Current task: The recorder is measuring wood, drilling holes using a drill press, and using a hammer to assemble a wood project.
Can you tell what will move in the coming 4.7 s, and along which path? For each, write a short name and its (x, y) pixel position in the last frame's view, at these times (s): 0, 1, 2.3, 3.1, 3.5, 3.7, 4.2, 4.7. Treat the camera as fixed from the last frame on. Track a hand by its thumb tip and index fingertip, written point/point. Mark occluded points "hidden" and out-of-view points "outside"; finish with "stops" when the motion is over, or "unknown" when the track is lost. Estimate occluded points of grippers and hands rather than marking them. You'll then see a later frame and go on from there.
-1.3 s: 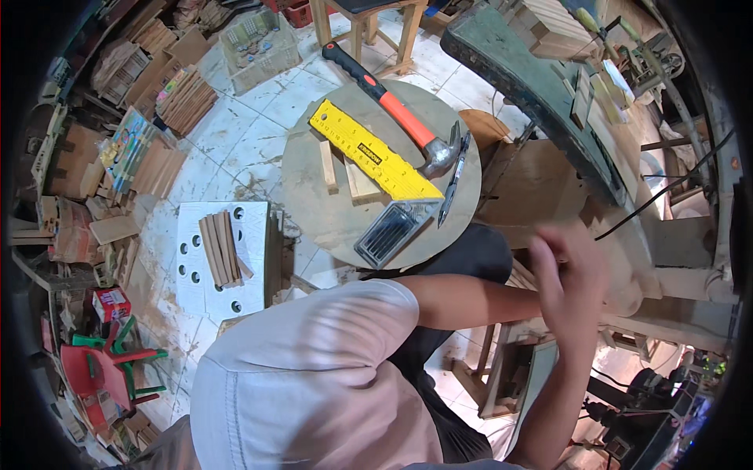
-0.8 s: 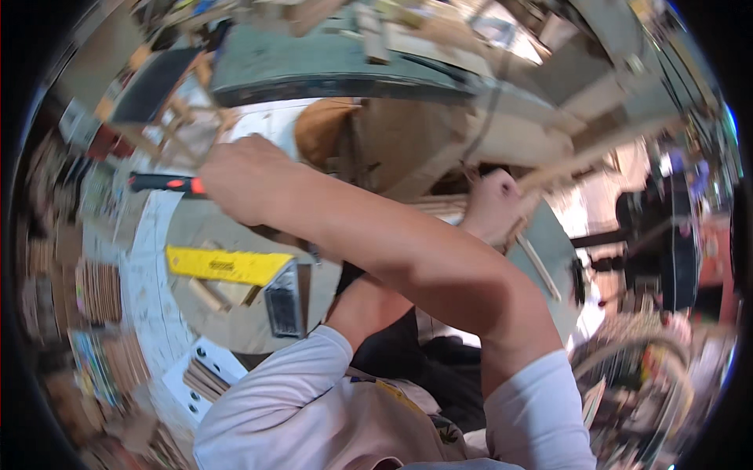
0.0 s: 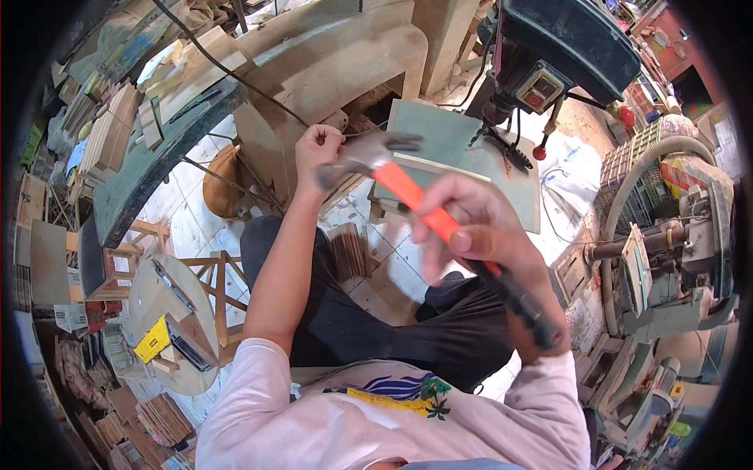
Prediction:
claw hammer with orange and black handle: (433, 216) (503, 194) (515, 201) (515, 206) (510, 204) (501, 190) (490, 170) (489, 171)
left hand: (336, 131)/(337, 135) (384, 151)/(379, 150) (434, 148)/(428, 146) (445, 160)/(439, 157) stops
right hand: (452, 239)/(418, 201) (497, 203)/(496, 191) (510, 209)/(509, 197) (508, 211)/(508, 204) (504, 212)/(502, 198) (499, 207)/(496, 183) (493, 189)/(490, 156) (494, 190)/(492, 159)

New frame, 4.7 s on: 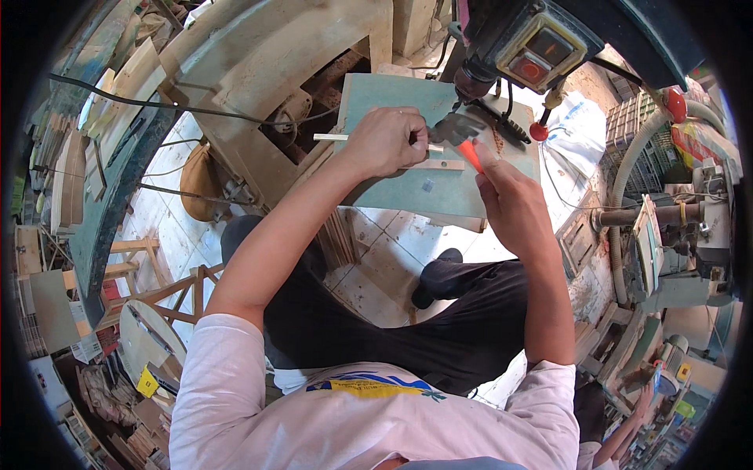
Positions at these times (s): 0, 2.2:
claw hammer with orange and black handle: (474, 159) (515, 190)
left hand: (422, 146)/(412, 139) (430, 195)/(429, 197)
right hand: (483, 180)/(478, 141) (436, 206)/(433, 203)

